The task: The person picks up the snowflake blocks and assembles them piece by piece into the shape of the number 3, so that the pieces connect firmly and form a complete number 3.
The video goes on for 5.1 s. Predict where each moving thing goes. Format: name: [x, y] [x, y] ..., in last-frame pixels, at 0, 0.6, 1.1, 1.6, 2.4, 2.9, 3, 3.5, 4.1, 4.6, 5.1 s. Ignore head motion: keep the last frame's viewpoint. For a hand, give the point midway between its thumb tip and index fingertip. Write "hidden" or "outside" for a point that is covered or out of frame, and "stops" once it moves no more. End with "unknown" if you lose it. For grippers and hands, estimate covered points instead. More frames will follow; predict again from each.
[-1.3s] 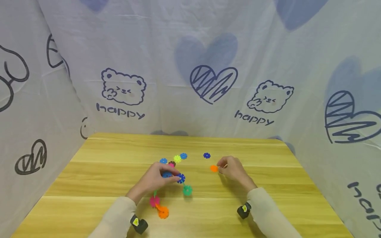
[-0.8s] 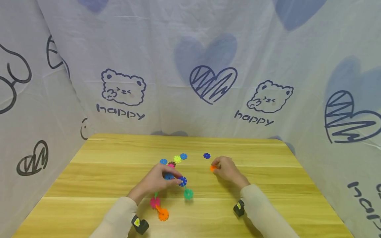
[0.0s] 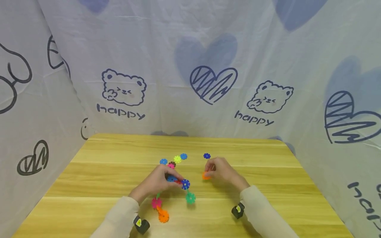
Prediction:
orange snowflake block: [206, 176] [190, 181] [188, 185] [187, 186] [188, 184] [186, 182] [186, 181] [186, 182] [183, 182] stops
right hand: [203, 171] [189, 177] [187, 181] [186, 182] [188, 180] [188, 178] [188, 178] [188, 178] [209, 164] [219, 166] [218, 169]

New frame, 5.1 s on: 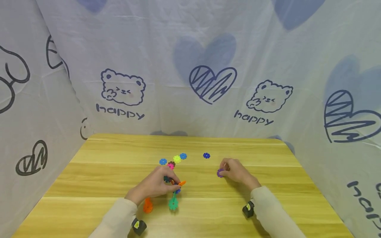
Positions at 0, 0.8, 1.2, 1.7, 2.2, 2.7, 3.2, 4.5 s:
purple snowflake block: [220, 173] [196, 179] [191, 181] [191, 182] [192, 184] [193, 185] [192, 188] [187, 184]
right hand: [217, 169] [194, 173] [188, 175] [187, 176] [189, 177] [188, 178] [188, 179] [186, 174]

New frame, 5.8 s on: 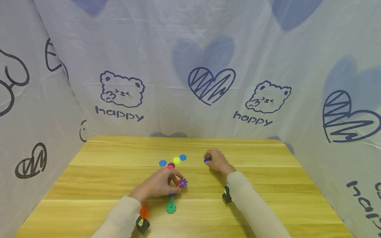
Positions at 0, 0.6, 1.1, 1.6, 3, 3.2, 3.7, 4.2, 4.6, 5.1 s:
multicolored snowflake block assembly: [167, 194] [166, 194] [166, 194] [167, 193] [169, 193] [169, 193] [170, 191] [168, 193] [165, 195] [154, 195]
orange snowflake block: [178, 186] [178, 186] [178, 186] [178, 185] hidden hidden hidden hidden hidden [160, 188]
purple snowflake block: [183, 183] [182, 183] [182, 183] [182, 181] [182, 179] [183, 180] [183, 177] [181, 179] [178, 180] [161, 180]
dark blue snowflake block: [207, 160] [208, 163] [206, 167] [197, 171] [188, 177] [189, 179] [189, 177] [187, 179] [183, 178] [166, 175]
left hand: [182, 182] [182, 182] [183, 182] [183, 180] [183, 178] [183, 178] [184, 176] [182, 177] [180, 179] [168, 177]
right hand: [203, 159] [204, 161] [203, 163] [197, 167] [190, 175] [190, 176] [191, 176] [188, 177] [184, 175] [179, 165]

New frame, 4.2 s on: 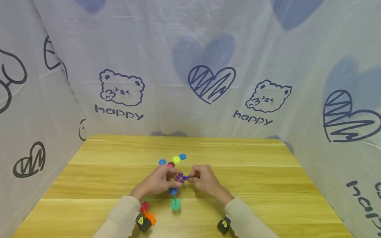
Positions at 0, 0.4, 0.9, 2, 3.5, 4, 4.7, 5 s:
multicolored snowflake block assembly: [167, 192] [165, 195] [153, 194] [154, 195] [162, 196] [161, 195] [158, 194] [156, 193]
purple snowflake block: [181, 178] [177, 179] [161, 179] [164, 180] [172, 183] [172, 180] [167, 179] [166, 179]
dark blue snowflake block: [186, 178] [183, 177] [166, 174] [169, 175] [178, 179] [178, 177] [173, 176] [170, 175]
pink snowflake block: [170, 167] [170, 167] [170, 167] [180, 171] [185, 177] [183, 174] [178, 173] [176, 172]
left hand: [182, 177] [180, 178] [168, 176] [170, 177] [177, 181] [177, 178] [172, 176] [169, 171]
right hand: [188, 176] [183, 175] [179, 164] [179, 164] [183, 171] [181, 169] [183, 162] [179, 158]

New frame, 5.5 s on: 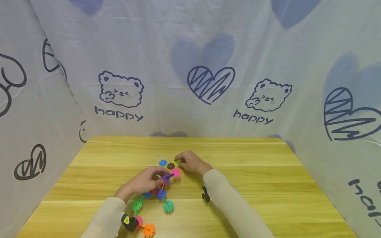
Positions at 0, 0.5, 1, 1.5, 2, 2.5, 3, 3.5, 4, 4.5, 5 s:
multicolored snowflake block assembly: [156, 194] [156, 195] [157, 193] [160, 191] [161, 191] [162, 191] [164, 192] [166, 195] stops
orange snowflake block: [163, 186] [164, 187] [164, 186] [166, 184] [168, 183] [168, 183] [169, 184] [171, 186] [172, 188] stops
purple snowflake block: [166, 180] [166, 181] [166, 179] [167, 177] [169, 177] [169, 176] [170, 177] [173, 181] [173, 184] stops
yellow snowflake block: [178, 161] [182, 164] [185, 166] [184, 167] [186, 167] [186, 168] [186, 168] [187, 170] [187, 171] stops
left hand: [168, 175] [168, 175] [170, 170] [171, 169] [172, 169] [172, 169] [172, 170] [177, 169] stops
right hand: [176, 160] [179, 163] [184, 164] [183, 166] [185, 166] [186, 165] [185, 167] [185, 168] stops

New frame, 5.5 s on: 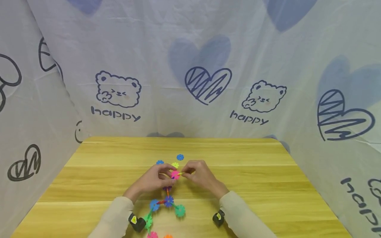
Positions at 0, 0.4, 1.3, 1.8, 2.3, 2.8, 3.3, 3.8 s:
orange snowflake block: [168, 194] [159, 192] [160, 194] stops
purple snowflake block: [168, 188] [158, 186] [159, 188] stops
pink snowflake block: [175, 175] [164, 173] [165, 174] stops
yellow snowflake block: [181, 173] [169, 171] [172, 172] stops
neon yellow snowflake block: [175, 165] [175, 165] [175, 166] [181, 171] [182, 171] [180, 173] stops
left hand: [175, 173] [167, 171] stops
right hand: [181, 171] [180, 166] [174, 164] [180, 166] [180, 165] [178, 167] stops

